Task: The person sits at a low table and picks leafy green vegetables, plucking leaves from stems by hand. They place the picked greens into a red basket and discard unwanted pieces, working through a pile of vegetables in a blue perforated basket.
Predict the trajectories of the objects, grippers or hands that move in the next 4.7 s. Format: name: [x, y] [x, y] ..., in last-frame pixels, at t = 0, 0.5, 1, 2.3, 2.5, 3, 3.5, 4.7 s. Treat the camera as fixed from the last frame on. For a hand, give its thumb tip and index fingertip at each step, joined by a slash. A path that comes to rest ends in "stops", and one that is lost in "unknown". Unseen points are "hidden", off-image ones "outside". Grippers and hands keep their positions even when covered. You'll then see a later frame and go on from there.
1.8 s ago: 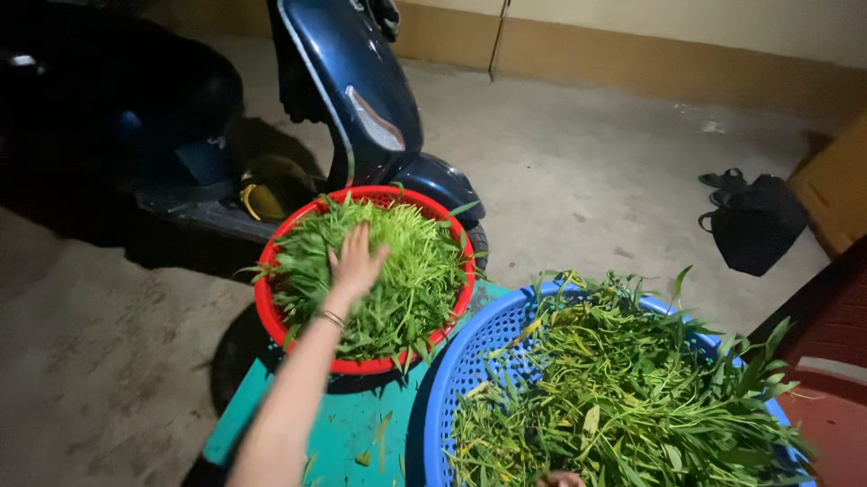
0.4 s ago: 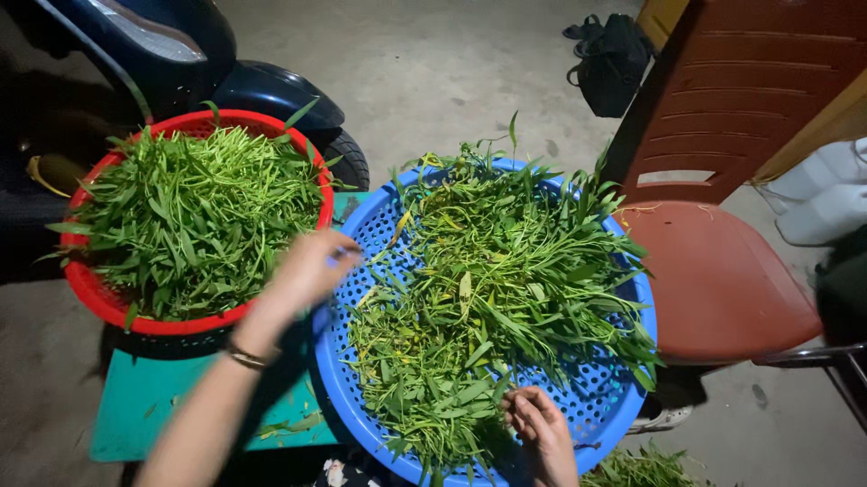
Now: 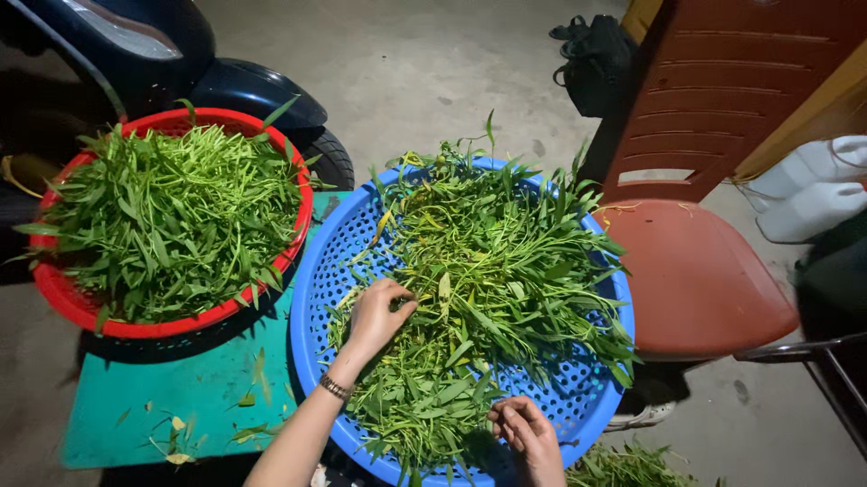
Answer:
bunch of water spinach shoots: hidden [429, 376] [425, 408] [386, 346] [371, 378] [433, 384] [490, 383] [530, 416]
left hand: [422, 300]/[416, 293] [404, 367]/[401, 359] [417, 410]/[416, 399] [370, 358]/[370, 352] [375, 383]/[375, 373] [417, 386]/[418, 383] [398, 387]/[400, 365] [451, 311]/[446, 300]
right hand: [507, 404]/[497, 400] [466, 395]/[466, 382] [435, 425]/[437, 404] [481, 399]/[483, 392] [468, 404]/[470, 395] [455, 399]/[452, 376] [512, 362]/[504, 359] [537, 382]/[523, 381]

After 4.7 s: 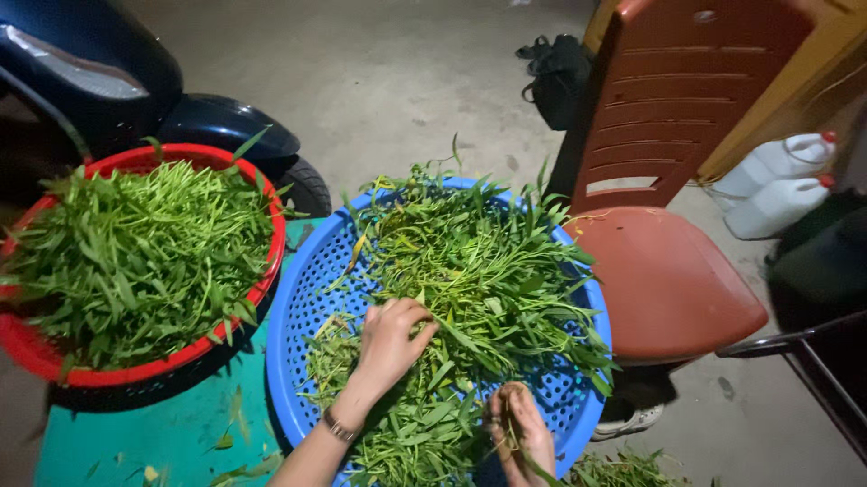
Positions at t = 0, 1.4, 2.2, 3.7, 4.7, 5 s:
bunch of water spinach shoots: [512, 426] [526, 418] [473, 423] [514, 434] [426, 424] [478, 424]
left hand: [428, 328]/[423, 318] [395, 415]/[398, 394] [447, 415]/[445, 409] [387, 358]/[386, 353] [408, 419]/[408, 411] [403, 419]/[402, 404]
right hand: [517, 392]/[504, 393] [523, 371]/[511, 369] [499, 389]/[488, 384] [522, 398]/[506, 395] [437, 420]/[434, 406] [491, 384]/[477, 381]

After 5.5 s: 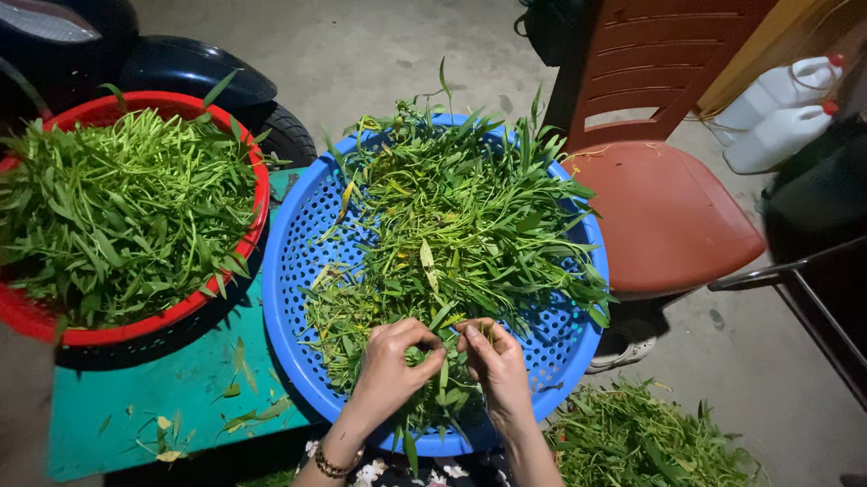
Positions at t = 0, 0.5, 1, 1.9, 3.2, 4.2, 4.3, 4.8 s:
bunch of water spinach shoots: [455, 357] [475, 351] [501, 358] [494, 336] [450, 335] [478, 340] [474, 341] [481, 347]
left hand: [443, 355]/[435, 350] [413, 335]/[409, 329] [427, 245]/[424, 231] [412, 272]/[403, 263] [432, 321]/[431, 311] [447, 345]/[442, 328] [458, 345]/[451, 328] [407, 333]/[403, 318]
right hand: [470, 330]/[460, 328] [497, 323]/[487, 320] [526, 331]/[513, 332] [487, 320]/[482, 311] [454, 333]/[449, 312] [497, 305]/[492, 301] [492, 308]/[487, 304] [512, 308]/[503, 309]

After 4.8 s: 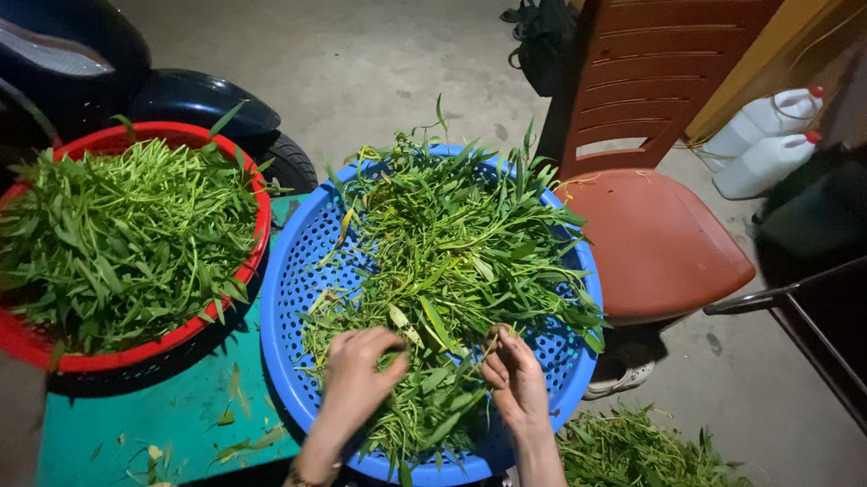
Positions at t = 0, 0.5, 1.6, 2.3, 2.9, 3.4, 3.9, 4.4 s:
bunch of water spinach shoots: [477, 372] [512, 379] [431, 365] [422, 380] [478, 359] [454, 374] [455, 383] [489, 385]
left hand: [404, 359]/[400, 344] [398, 296]/[394, 286] [410, 342]/[413, 329] [416, 338]/[423, 338] [399, 333]/[395, 319] [447, 368]/[441, 357] [441, 374]/[442, 368] [397, 345]/[390, 326]
right hand: [507, 333]/[498, 334] [526, 346]/[518, 357] [435, 358]/[434, 348] [449, 366]/[429, 326] [502, 324]/[497, 319] [469, 348]/[468, 344] [475, 350]/[468, 349] [517, 350]/[508, 349]

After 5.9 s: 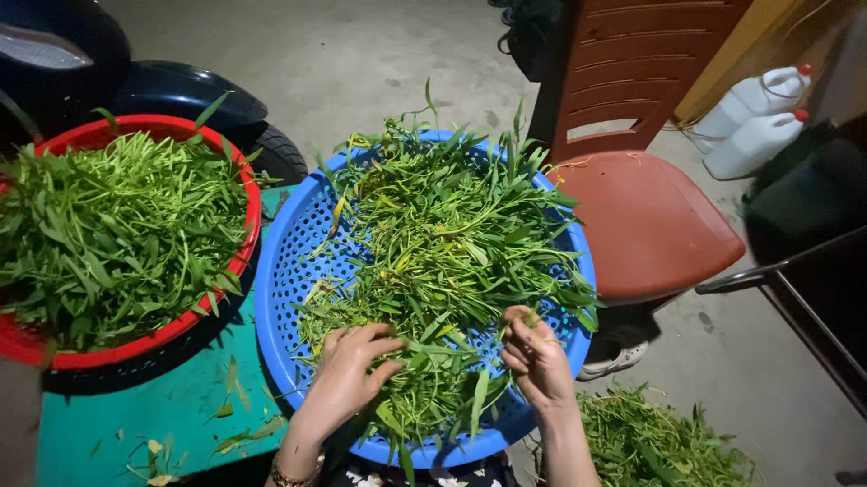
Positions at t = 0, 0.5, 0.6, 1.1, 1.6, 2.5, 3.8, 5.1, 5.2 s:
bunch of water spinach shoots: [499, 363] [475, 369] [475, 370] [481, 377] [455, 384] [421, 397] [187, 239] [120, 222] [120, 222]
left hand: [402, 361]/[404, 346] [469, 361]/[462, 343] [465, 358]/[462, 345] [410, 358]/[415, 351] [433, 368]/[436, 354] [415, 365]/[416, 355] [167, 256]/[164, 231] [433, 288]/[436, 281] [436, 285]/[444, 279]
right hand: [519, 322]/[510, 317] [487, 335]/[480, 331] [483, 335]/[476, 332] [504, 328]/[495, 326] [479, 330]/[470, 330] [431, 368]/[427, 365] [424, 325]/[424, 301] [480, 378]/[477, 370] [487, 383]/[484, 375]

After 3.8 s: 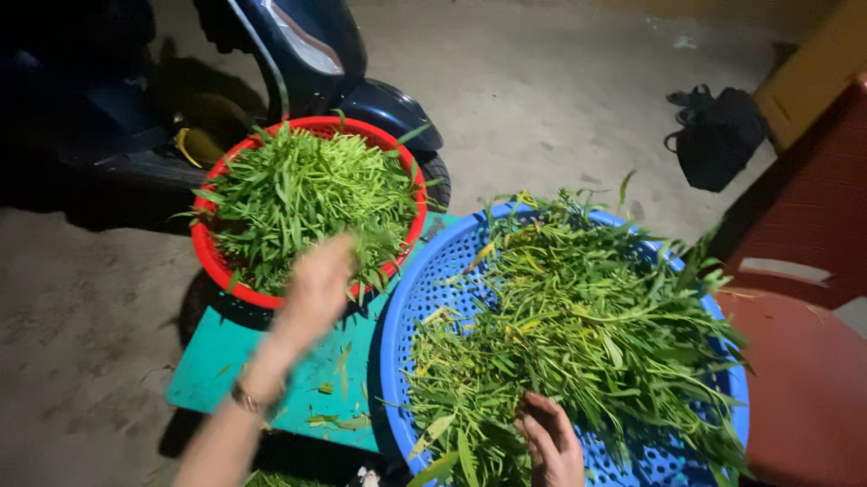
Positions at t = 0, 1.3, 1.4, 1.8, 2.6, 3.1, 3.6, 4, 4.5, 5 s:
bunch of water spinach shoots: [368, 250] [331, 220] stops
leafy water spinach stem: hidden [577, 393] [573, 383] [566, 374] [548, 467] [570, 469] [566, 475] [560, 467] outside outside
left hand: [349, 260]/[356, 238] [557, 383]/[562, 377] [557, 379]/[567, 376] [544, 375]/[550, 362] [529, 456]/[525, 441] [561, 462]/[560, 439] [573, 480]/[569, 458] [551, 447]/[549, 441] [492, 393]/[495, 384] [538, 450]/[542, 438]
right hand: [529, 413]/[534, 387] outside outside outside [564, 458]/[568, 446] [603, 457]/[595, 450] [590, 453]/[584, 448] [586, 465]/[585, 453] [555, 480]/[553, 475] [535, 471]/[528, 461]

